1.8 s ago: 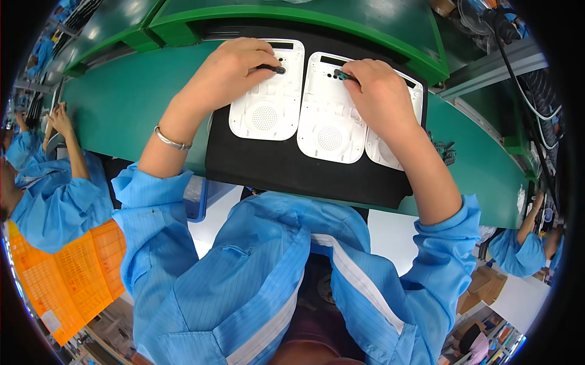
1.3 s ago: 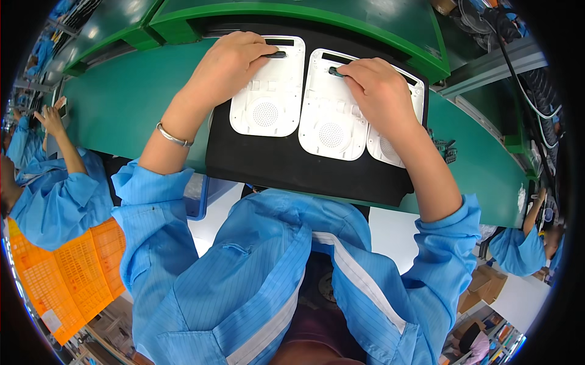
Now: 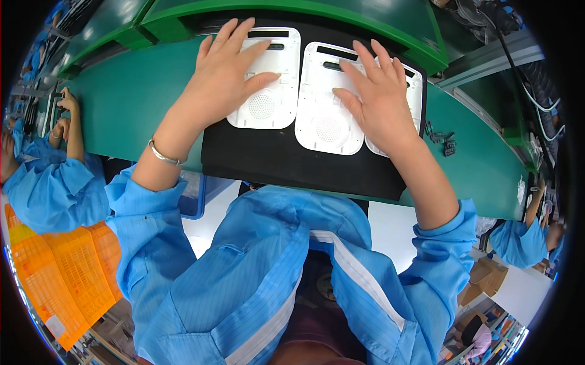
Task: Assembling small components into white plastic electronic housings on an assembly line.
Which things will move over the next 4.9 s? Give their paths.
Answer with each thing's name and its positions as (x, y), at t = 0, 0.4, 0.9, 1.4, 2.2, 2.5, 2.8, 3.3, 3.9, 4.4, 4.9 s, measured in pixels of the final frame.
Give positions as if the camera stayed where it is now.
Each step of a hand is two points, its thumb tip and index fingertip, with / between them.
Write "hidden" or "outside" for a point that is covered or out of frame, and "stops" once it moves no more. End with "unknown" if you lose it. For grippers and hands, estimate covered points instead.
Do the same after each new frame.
black tray with three white housings: (313, 109) (313, 109) (313, 109) (313, 109) (313, 109) (317, 107) (299, 110) (194, 112) (152, 93) (128, 78) (128, 78)
small dark button strip: (271, 47) (271, 47) (271, 47) (271, 47) (271, 47) (271, 47) (248, 40) (149, 65) (121, 72) hidden hidden
small dark button strip: (335, 67) (335, 67) (335, 67) (335, 67) (335, 67) (335, 67) (319, 58) (188, 68) (143, 73) hidden hidden
left hand: (269, 78)/(263, 46) (324, 93)/(333, 52) (336, 96)/(334, 57) (345, 103)/(347, 68) (253, 79)/(253, 40) (204, 119)/(196, 94) (157, 131)/(153, 100) (149, 165)/(159, 146) (113, 138)/(106, 136) outside outside
right hand: (341, 93)/(346, 70) (388, 99)/(400, 74) (390, 101)/(403, 77) unknown

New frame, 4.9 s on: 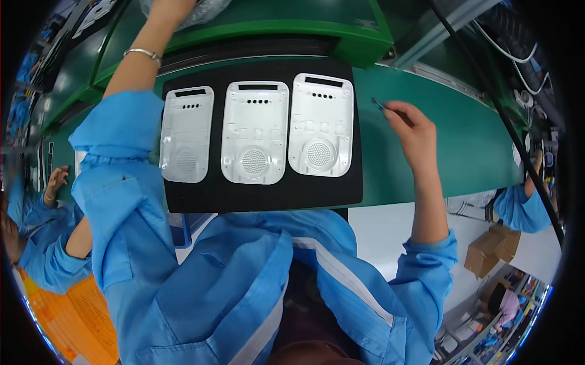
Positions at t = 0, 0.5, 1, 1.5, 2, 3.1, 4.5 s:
small dark button strip: (378, 105) (324, 94) (328, 98) hidden hidden hidden (327, 97)
small dark button strip: hidden hidden (217, 63) (239, 92) (266, 103) (257, 102) hidden
small dark button strip: hidden hidden (201, 43) (209, 81) (204, 96) (184, 99) (196, 102)
left hand: outside outside (195, 54)/(198, 42) (210, 93)/(206, 82) (201, 104)/(200, 94) (186, 113)/(184, 91) (197, 123)/(189, 99)
right hand: (389, 114)/(389, 107) (338, 100)/(335, 94) (331, 102)/(323, 89) (250, 102)/(248, 88) (279, 105)/(269, 97) (277, 102)/(268, 95) (209, 109)/(204, 96)

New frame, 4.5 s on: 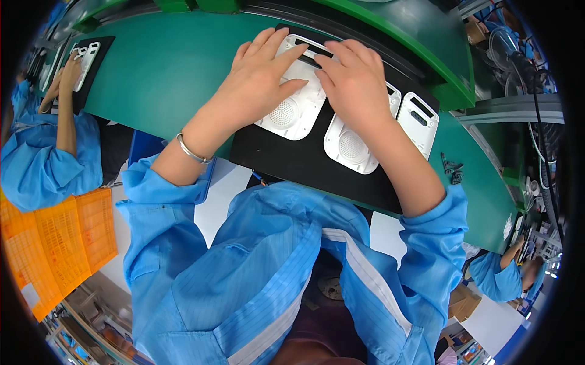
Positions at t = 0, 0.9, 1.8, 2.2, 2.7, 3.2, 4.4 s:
black tray with three white housings: (336, 128) (336, 128) (336, 128) (333, 121) (304, 119) (260, 67) (260, 67)
small dark button strip: (419, 119) (419, 119) (419, 119) (425, 113) (384, 87) (313, 48) (313, 48)
small dark button strip: hidden (376, 97) (376, 97) (373, 86) (341, 71) hidden (286, 40)
small dark button strip: (311, 60) (308, 60) (308, 60) (299, 48) (272, 47) hidden (251, 22)
left hand: (301, 81)/(303, 53) (355, 116)/(368, 85) (237, 96)/(235, 70) (196, 114)/(194, 83) (258, 155)/(252, 134) (189, 158)/(151, 170) (264, 135)/(268, 134)
right hand: (322, 74)/(323, 59) (382, 125)/(392, 96) (434, 164)/(437, 149) (435, 164)/(429, 140) (426, 172)/(416, 146) (417, 175)/(409, 159) (470, 178)/(472, 171)

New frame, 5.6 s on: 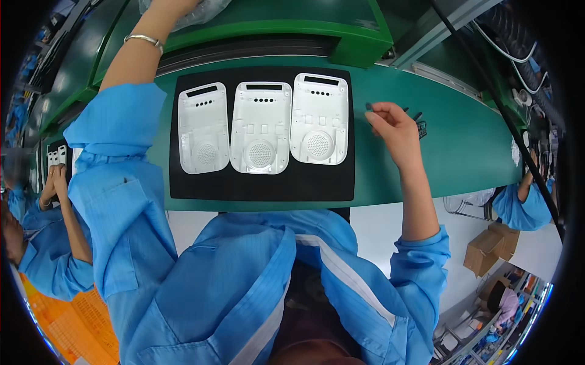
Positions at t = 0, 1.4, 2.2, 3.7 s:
small dark button strip: (370, 108) (319, 95) stops
small dark button strip: hidden hidden (204, 25) (267, 103)
small dark button strip: hidden hidden (154, 23) (194, 109)
left hand: outside outside (180, 23)/(179, 18) (200, 110)/(200, 105)
right hand: (371, 116)/(372, 109) (331, 98)/(328, 96) (282, 94)/(277, 76) (275, 104)/(270, 102)

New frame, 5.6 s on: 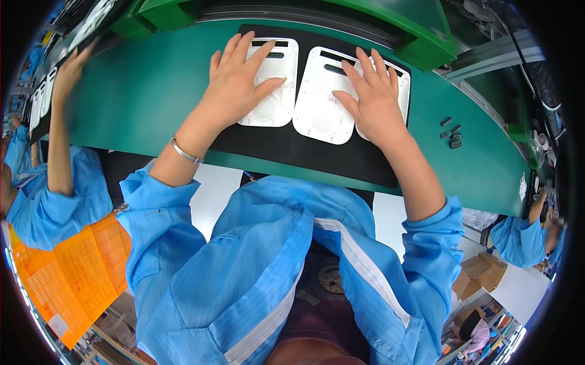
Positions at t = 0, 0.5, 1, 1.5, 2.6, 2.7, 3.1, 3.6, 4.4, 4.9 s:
black tray with three white housings: (315, 105) (315, 105) (315, 105) (318, 105) (161, 110) (159, 106) (129, 88) (149, 80) stops
small dark button strip: (385, 78) (385, 78) (385, 78) (388, 81) (210, 75) (205, 71) (163, 55) (184, 49) stops
small dark button strip: (335, 69) (335, 69) (335, 69) (338, 70) (163, 82) (160, 80) (130, 65) (149, 59) stops
small dark button strip: (272, 56) (272, 56) (272, 56) (266, 58) (121, 89) (119, 87) (104, 71) (120, 66) stops
left hand: (280, 81)/(269, 49) (337, 95)/(338, 61) (339, 96)/(336, 65) (214, 119)/(206, 97) (243, 140)/(242, 120) (235, 136)/(237, 116) (178, 104)/(182, 89) (339, 59)/(336, 43) (367, 60)/(362, 54) (377, 73)/(376, 65)
right hand: (338, 93)/(348, 65) (384, 105)/(394, 84) (382, 99)/(391, 80) (418, 117)/(419, 105) (285, 105)/(279, 85) (299, 106)/(290, 88) (313, 102)/(302, 90) (338, 96)/(332, 75) (343, 88)/(344, 76) (348, 92)/(360, 61)

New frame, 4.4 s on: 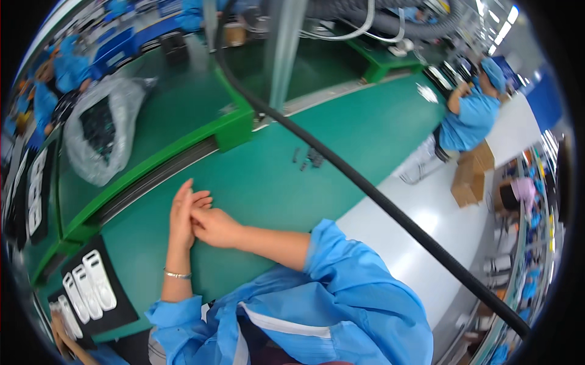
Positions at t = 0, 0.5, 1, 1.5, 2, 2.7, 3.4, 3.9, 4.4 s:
left hand: (189, 191)/(191, 181) (200, 195)/(205, 181) (201, 192)/(208, 185) (203, 193)/(210, 184) (197, 195)/(206, 188) (195, 195)/(205, 189) unknown
right hand: (194, 226)/(189, 216) (200, 225)/(183, 198) (204, 223)/(186, 196) (204, 221)/(186, 195) (199, 226)/(182, 198) stops

